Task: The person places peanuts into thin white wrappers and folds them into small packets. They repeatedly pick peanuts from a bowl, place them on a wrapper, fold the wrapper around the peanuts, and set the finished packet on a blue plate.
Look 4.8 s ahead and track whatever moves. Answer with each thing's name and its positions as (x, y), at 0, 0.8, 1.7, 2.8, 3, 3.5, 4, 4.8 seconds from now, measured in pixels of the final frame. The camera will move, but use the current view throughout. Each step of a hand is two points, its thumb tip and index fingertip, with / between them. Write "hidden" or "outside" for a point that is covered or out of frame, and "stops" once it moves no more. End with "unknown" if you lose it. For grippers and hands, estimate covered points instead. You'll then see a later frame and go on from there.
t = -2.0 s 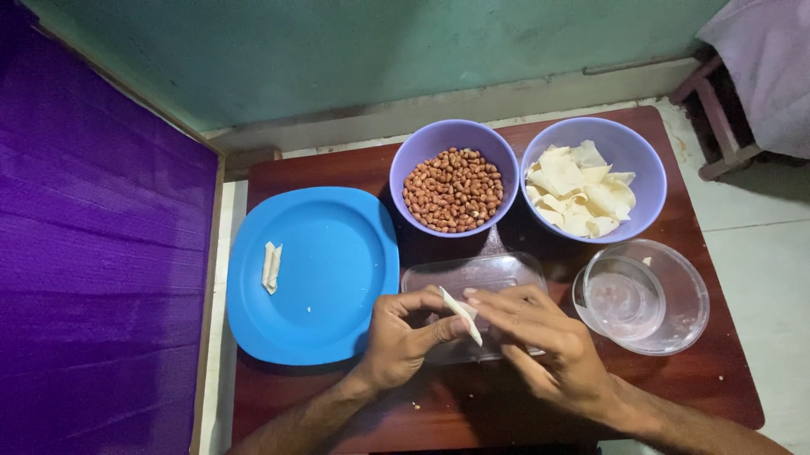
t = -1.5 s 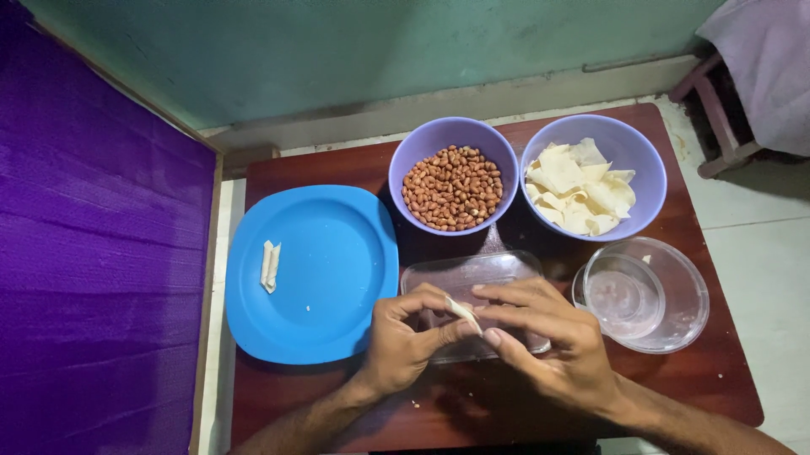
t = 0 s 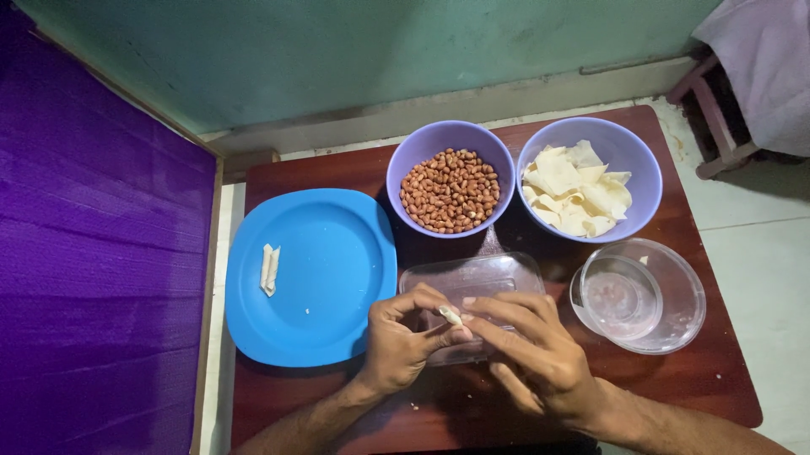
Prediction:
rolled white wrapper packet: (451, 316) (451, 310) (446, 312) (456, 324) stops
right hand: (490, 356)/(472, 319) (490, 343)/(464, 315) (494, 341)/(479, 310) (479, 336)/(491, 313) (489, 350)/(488, 331) (488, 349)/(492, 337) (480, 345)/(496, 326) (486, 342)/(488, 304)

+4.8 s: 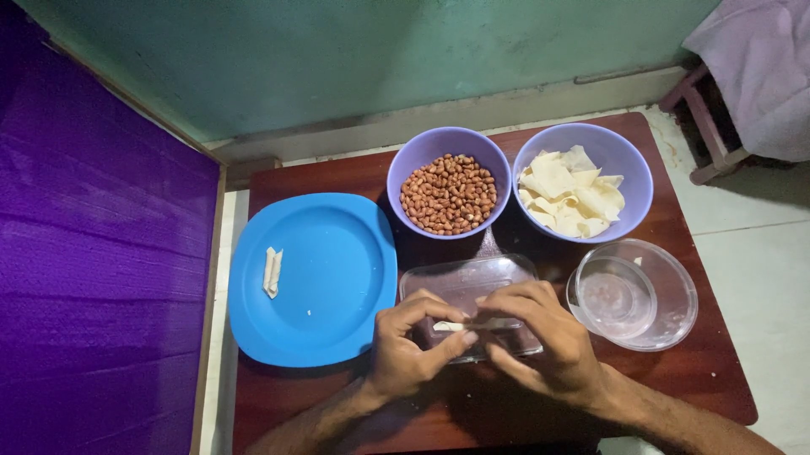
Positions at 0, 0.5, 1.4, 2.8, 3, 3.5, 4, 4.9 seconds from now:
rolled white wrapper packet: (456, 326) (443, 347) (256, 294) (274, 276) stops
left hand: (472, 334)/(462, 322) (453, 350)/(439, 341) (232, 309)/(214, 304) (276, 293)/(265, 296) (277, 297)/(266, 295) (276, 296)/(262, 301) (248, 277)/(243, 272) (256, 283)/(260, 275)
right hand: (484, 339)/(486, 301) (462, 356)/(457, 315) (279, 286)/(265, 281) (280, 266)/(293, 260) (273, 268)/(289, 258) (270, 262)/(279, 256) (273, 251)/(280, 249) (275, 271)/(295, 256)

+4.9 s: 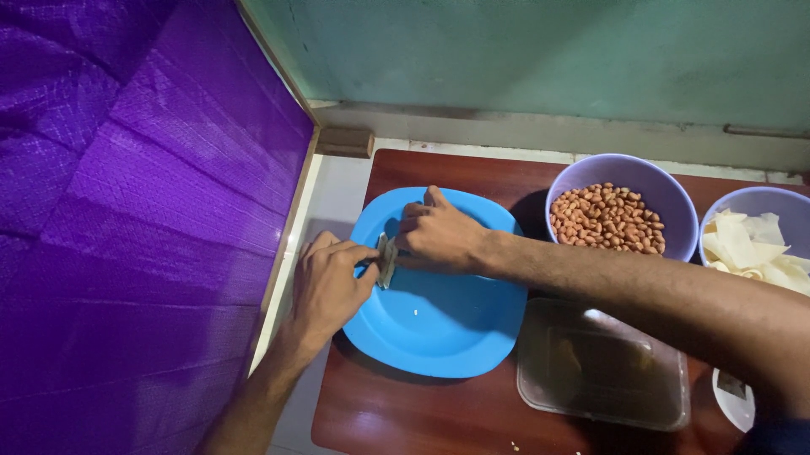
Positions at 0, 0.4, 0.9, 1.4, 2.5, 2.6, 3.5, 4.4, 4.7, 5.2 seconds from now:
rolled white wrapper packet: (390, 265) (389, 267) (392, 266) hidden (497, 274) stops
thin white wrapper sheet: hidden hidden hidden hidden hidden hidden hidden hidden (783, 254) outside
left hand: (372, 266)/(376, 258) (376, 269)/(375, 257) (375, 270)/(379, 254) (423, 259)/(417, 261) (611, 269)/(642, 211) (599, 262)/(632, 213) (597, 234)/(604, 227) (726, 257)/(730, 238) (714, 253)/(749, 233) (802, 257)/(774, 244)
right hand: (393, 259)/(416, 248) (395, 258)/(413, 248) (402, 255)/(412, 247) (496, 195)/(512, 198) (756, 323)/(747, 253) (742, 309)/(737, 256) (787, 259)/(770, 244) (745, 279)/(737, 262) (776, 271)/(775, 257) outside

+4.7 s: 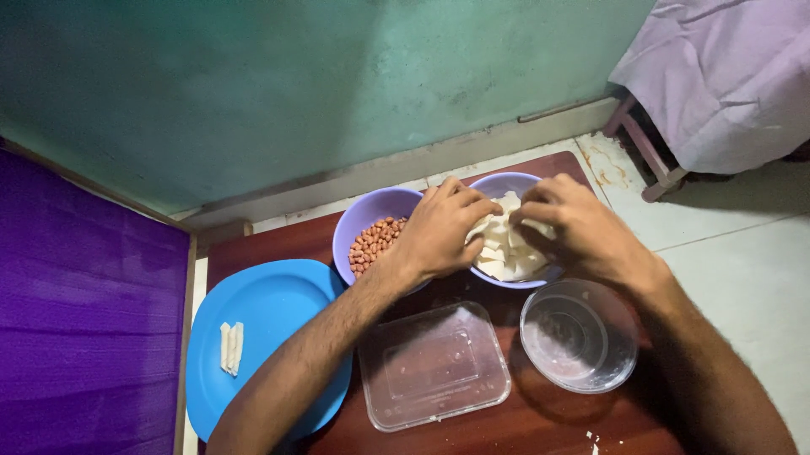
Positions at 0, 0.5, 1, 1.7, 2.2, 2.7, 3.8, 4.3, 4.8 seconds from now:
thin white wrapper sheet: (521, 222) (514, 210) (520, 203) (519, 201) (519, 196) (515, 202) (514, 209) stops
left hand: (480, 239)/(493, 215) (509, 226)/(496, 221) (488, 220)/(493, 211) (485, 228)/(503, 207) (525, 244)/(514, 198) (505, 210)/(504, 188) (499, 212)/(501, 195) stops
right hand: (524, 237)/(517, 227) (526, 205)/(516, 193) (536, 191)/(525, 167) (538, 179)/(526, 167) (540, 174)/(531, 161) (518, 204)/(515, 184) (522, 212)/(513, 192) (521, 217)/(512, 194) (520, 219)/(515, 196)

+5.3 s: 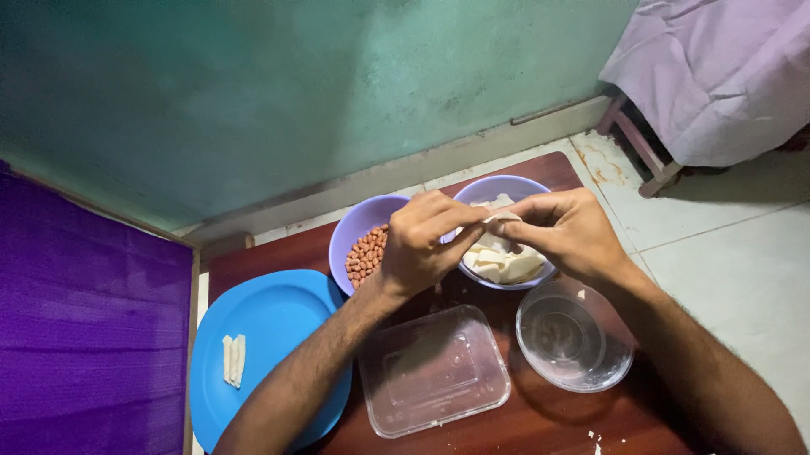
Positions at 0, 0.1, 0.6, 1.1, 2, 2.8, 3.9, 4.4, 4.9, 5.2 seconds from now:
thin white wrapper sheet: (501, 221) (501, 222) (496, 225) (490, 223) (480, 224) (478, 225) (477, 219) (478, 216) (481, 217) (488, 225)
left hand: (483, 219)/(491, 215) (482, 219)/(491, 220) (488, 215)/(492, 208) (490, 219)/(487, 201) (493, 229)/(488, 201) (490, 233)/(482, 230) (489, 229)/(482, 225) (486, 226)/(483, 221) (480, 237)/(480, 184) (488, 246)/(488, 190)
right hand: (499, 231)/(491, 220) (500, 230)/(491, 221) (489, 239)/(478, 216) (496, 239)/(488, 231) (494, 239)/(491, 234) (495, 227)/(492, 217) (502, 219)/(495, 204) (501, 217)/(493, 207) (492, 229)/(489, 199) (498, 228)/(491, 215)

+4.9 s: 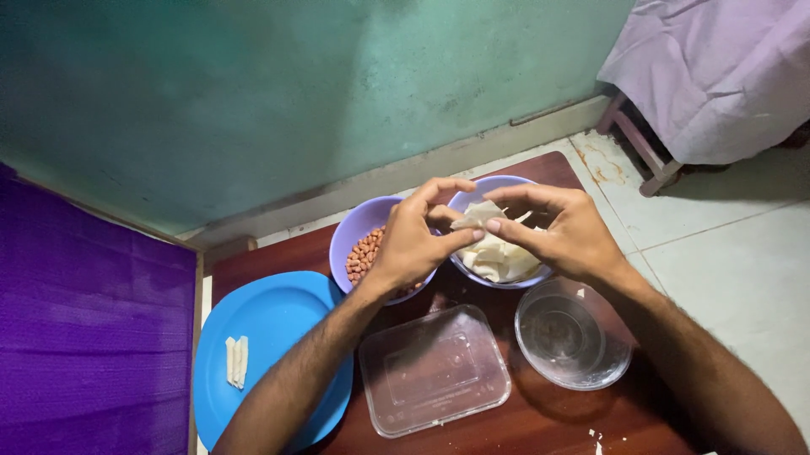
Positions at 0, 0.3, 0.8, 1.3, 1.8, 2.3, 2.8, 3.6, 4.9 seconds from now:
thin white wrapper sheet: (478, 217) (485, 225) (498, 225) (497, 235) (493, 236) (489, 236) (485, 240) (478, 244) (415, 388)
left hand: (478, 237)/(477, 185) (486, 246)/(485, 190) (483, 248)/(484, 190) (483, 248)/(485, 193) (477, 245)/(478, 197) (473, 242)/(473, 196) (480, 220)/(485, 203) (465, 237)/(469, 222) (397, 393)/(398, 387)
right hand: (489, 229)/(486, 199) (495, 227)/(488, 215) (487, 233)/(481, 209) (499, 226)/(489, 207) (500, 225)/(490, 204) (500, 223)/(492, 201) (494, 228)/(489, 204) (495, 234)/(487, 219) (462, 385)/(434, 384)

